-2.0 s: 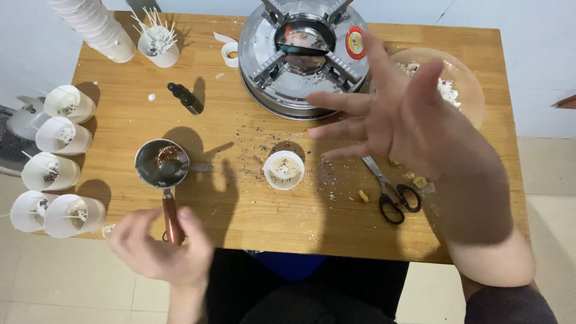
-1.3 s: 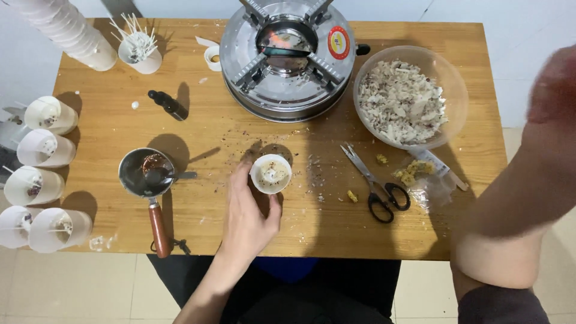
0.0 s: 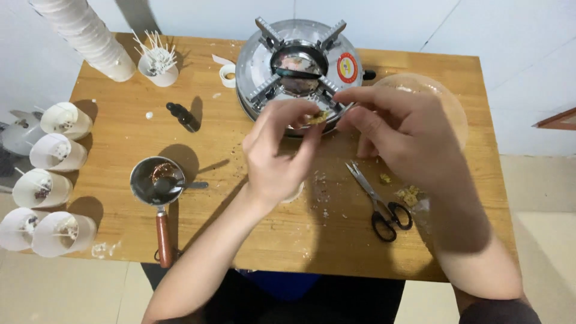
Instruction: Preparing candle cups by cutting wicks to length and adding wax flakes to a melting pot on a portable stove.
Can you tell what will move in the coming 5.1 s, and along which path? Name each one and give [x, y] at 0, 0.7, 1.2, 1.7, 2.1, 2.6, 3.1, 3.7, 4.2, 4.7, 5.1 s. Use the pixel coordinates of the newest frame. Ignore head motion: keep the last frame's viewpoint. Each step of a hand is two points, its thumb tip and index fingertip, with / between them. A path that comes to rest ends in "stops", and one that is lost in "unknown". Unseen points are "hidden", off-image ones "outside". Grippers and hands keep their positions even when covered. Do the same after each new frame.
yellow dried flower piece: [318, 118] [304, 128] [301, 129] [303, 135] [304, 132] [302, 128] [303, 127] [293, 128] [281, 122] [276, 140] [282, 157]
black-handled scissors: [377, 202] [377, 202] [377, 202] [377, 202] [377, 202] [377, 202] [377, 202] [377, 202] [372, 194] [354, 175] [337, 165]
left hand: [314, 121]/[313, 109] [300, 139]/[297, 128] [297, 134]/[295, 127] [302, 137]/[304, 126] [303, 135]/[300, 130] [298, 131]/[298, 129] [300, 130]/[299, 127] [290, 127]/[292, 128] [280, 121]/[284, 123] [271, 137]/[276, 137] [278, 154]/[279, 151]
right hand: [353, 114]/[336, 99] [313, 132]/[313, 134] [314, 134]/[314, 137] [317, 138]/[312, 142] [319, 137]/[316, 142] [311, 133]/[315, 133] [308, 132]/[310, 132] [370, 189]/[371, 160] [377, 227]/[373, 184] [353, 195]/[339, 196] [351, 179]/[319, 164]

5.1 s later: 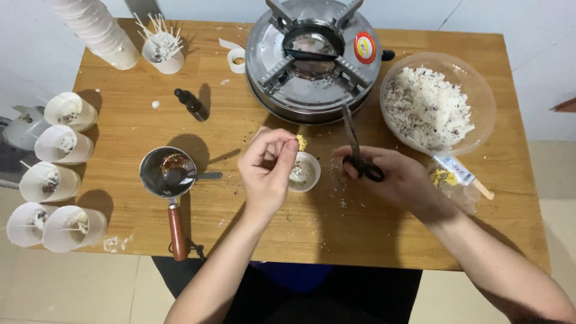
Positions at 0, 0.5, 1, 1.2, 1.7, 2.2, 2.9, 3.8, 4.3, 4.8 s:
black-handled scissors: [356, 151] [335, 167] [332, 178] [331, 177] [331, 183] stops
left hand: [294, 140]/[295, 136] [285, 137]/[288, 133] [290, 144]/[291, 148] [291, 145]/[293, 150] [289, 148]/[290, 156] [288, 149]/[290, 156] stops
right hand: [372, 165]/[336, 150] [333, 200]/[336, 167] [332, 205]/[331, 176] [331, 203]/[330, 178] [333, 208]/[326, 179] [334, 209]/[325, 184] [337, 214]/[326, 189] stops

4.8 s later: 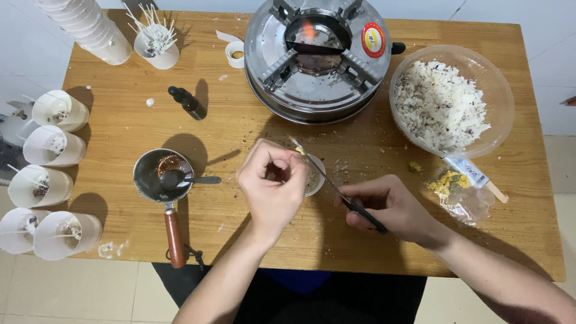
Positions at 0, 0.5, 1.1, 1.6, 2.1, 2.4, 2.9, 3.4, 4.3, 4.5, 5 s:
left hand: [293, 156]/[296, 164] [294, 155]/[297, 164] [293, 155]/[296, 163] [294, 156]/[297, 164] [296, 156]/[298, 164] [295, 157]/[298, 164] [295, 154]/[299, 160] [296, 152]/[302, 154] [292, 142]/[298, 140] stops
right hand: [346, 218]/[333, 196] [349, 218]/[334, 194] [351, 217]/[335, 199] [349, 219]/[334, 197] [353, 215]/[337, 199] [350, 218]/[337, 199] [352, 216]/[337, 201] [350, 215]/[337, 199] [354, 212]/[340, 201] stops

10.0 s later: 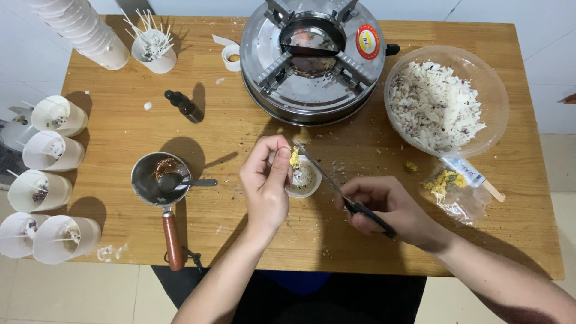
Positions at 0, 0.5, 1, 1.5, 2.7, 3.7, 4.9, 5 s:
black-handled scissors: [345, 196] [342, 198] [342, 199] [343, 199] [351, 204] [345, 196] [357, 172] [363, 158]
left hand: [282, 146]/[293, 150] [283, 147]/[293, 152] [282, 148]/[294, 154] [282, 148]/[293, 155] [282, 148]/[293, 155] [280, 147]/[292, 152] [283, 158]/[298, 159] [305, 182]/[319, 182]
right hand: [348, 223]/[337, 210] [348, 224]/[338, 212] [347, 222]/[339, 212] [348, 221]/[337, 208] [365, 237]/[348, 213] [351, 221]/[340, 209] [349, 202]/[347, 168] [360, 191]/[357, 156]

